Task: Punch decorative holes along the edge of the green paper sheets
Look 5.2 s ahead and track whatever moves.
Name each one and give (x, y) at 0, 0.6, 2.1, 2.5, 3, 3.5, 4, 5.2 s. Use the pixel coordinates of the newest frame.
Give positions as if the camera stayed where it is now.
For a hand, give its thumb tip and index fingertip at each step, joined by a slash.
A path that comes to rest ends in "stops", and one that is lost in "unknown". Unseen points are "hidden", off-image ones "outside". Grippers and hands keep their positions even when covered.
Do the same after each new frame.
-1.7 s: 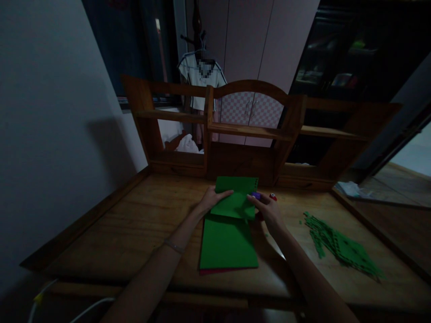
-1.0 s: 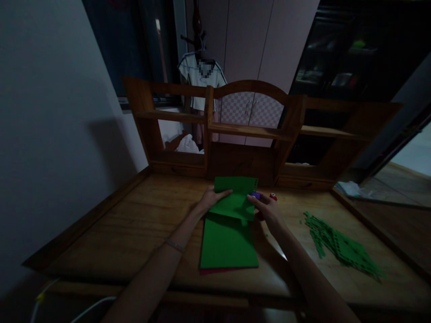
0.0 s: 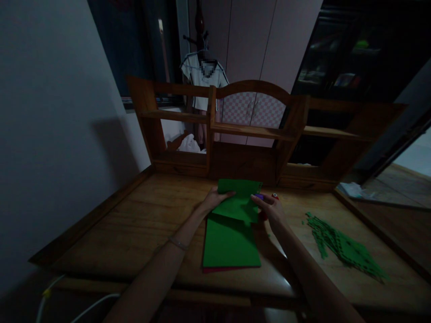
green paper sheet with punched edge: (238, 200) (237, 198) (232, 188) (233, 188) (232, 189) (233, 188) (232, 188) (235, 194)
purple craft punch: (259, 196) (258, 196) hidden (270, 196) (269, 197) (263, 198) stops
left hand: (234, 194)/(233, 189) (233, 193)/(232, 189) (228, 186)/(227, 183) (228, 186)/(228, 183) (229, 187)/(228, 183) (229, 186)/(228, 183) (228, 186)/(227, 184) (232, 191)/(230, 188)

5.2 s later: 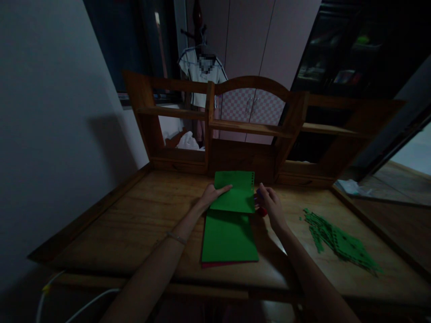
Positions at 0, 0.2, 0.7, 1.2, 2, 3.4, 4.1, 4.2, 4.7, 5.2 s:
right hand: (263, 188)/(259, 192) (262, 188)/(258, 193) (261, 189)/(257, 193) (261, 189)/(257, 192) (261, 187)/(258, 194) (252, 192)/(252, 198) (248, 196)/(249, 199) stops

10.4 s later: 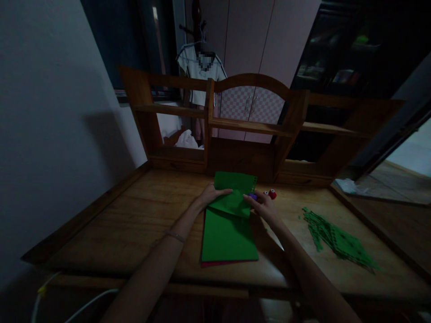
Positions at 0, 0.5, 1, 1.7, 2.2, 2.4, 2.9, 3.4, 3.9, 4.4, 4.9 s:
green paper sheet with punched edge: (234, 194) (235, 194) (234, 194) (233, 193) (230, 186) (229, 184) (228, 185) (228, 184) (228, 183) (232, 191) (242, 176)
purple craft punch: (253, 196) (255, 196) (257, 195) (264, 192) (264, 194) (264, 194) (263, 195) (260, 192) (261, 191) (249, 198) (258, 190)
left hand: (231, 192)/(230, 186) (233, 192)/(232, 186) (232, 192)/(231, 186) (230, 190)/(229, 185) (227, 186)/(227, 181) (227, 185)/(226, 180) (227, 185)/(227, 180) (227, 185)/(226, 180) (226, 184)/(225, 180) (230, 189)/(228, 185) (213, 169)/(227, 174)
right hand: (247, 198)/(246, 198) (249, 197)/(249, 199) (250, 194)/(249, 196) (269, 184)/(258, 194) (268, 185)/(261, 200) (268, 185)/(260, 199) (267, 186)/(259, 200) (265, 186)/(259, 194) (266, 186)/(259, 189) (251, 193)/(247, 197) (262, 188)/(256, 189)

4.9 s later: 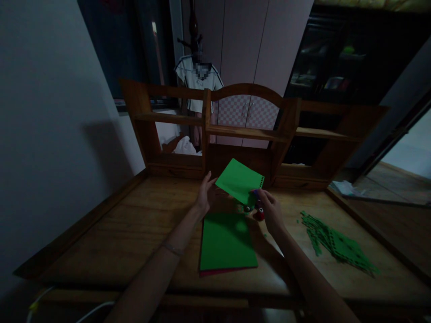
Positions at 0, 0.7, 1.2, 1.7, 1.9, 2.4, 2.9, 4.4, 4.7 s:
green paper sheet with punched edge: (240, 181) (234, 185) (230, 181) (230, 182) (233, 181) (231, 182) (225, 178) (217, 176) (218, 176)
left hand: (211, 174)/(225, 179) (243, 201)/(244, 204) (239, 195)/(237, 213) (240, 198)/(236, 214) (239, 199)/(238, 212) (239, 194)/(240, 206) (233, 191)/(229, 207) (229, 190)/(230, 202) (229, 190)/(230, 202)
right hand: (259, 193)/(253, 194) (253, 196)/(248, 197) (267, 188)/(257, 193) (262, 191)/(254, 199) (258, 191)/(253, 197) (250, 196)/(250, 196) (248, 199)/(250, 194) (274, 199)/(271, 192) (269, 204)/(267, 193)

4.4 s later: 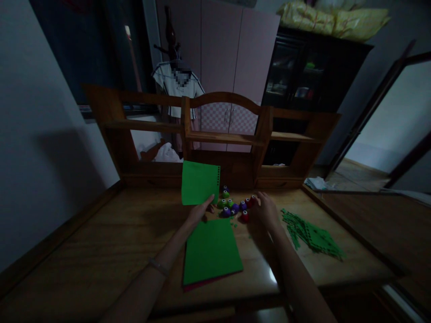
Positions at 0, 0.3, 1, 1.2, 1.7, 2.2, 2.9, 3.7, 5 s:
right hand: (257, 201)/(254, 194) (253, 207)/(250, 196) (256, 202)/(254, 200) (254, 200)/(255, 198) (254, 193)/(253, 193) (250, 196)/(250, 194) (249, 195)/(249, 195) (247, 196)/(249, 197) (246, 197)/(246, 197)

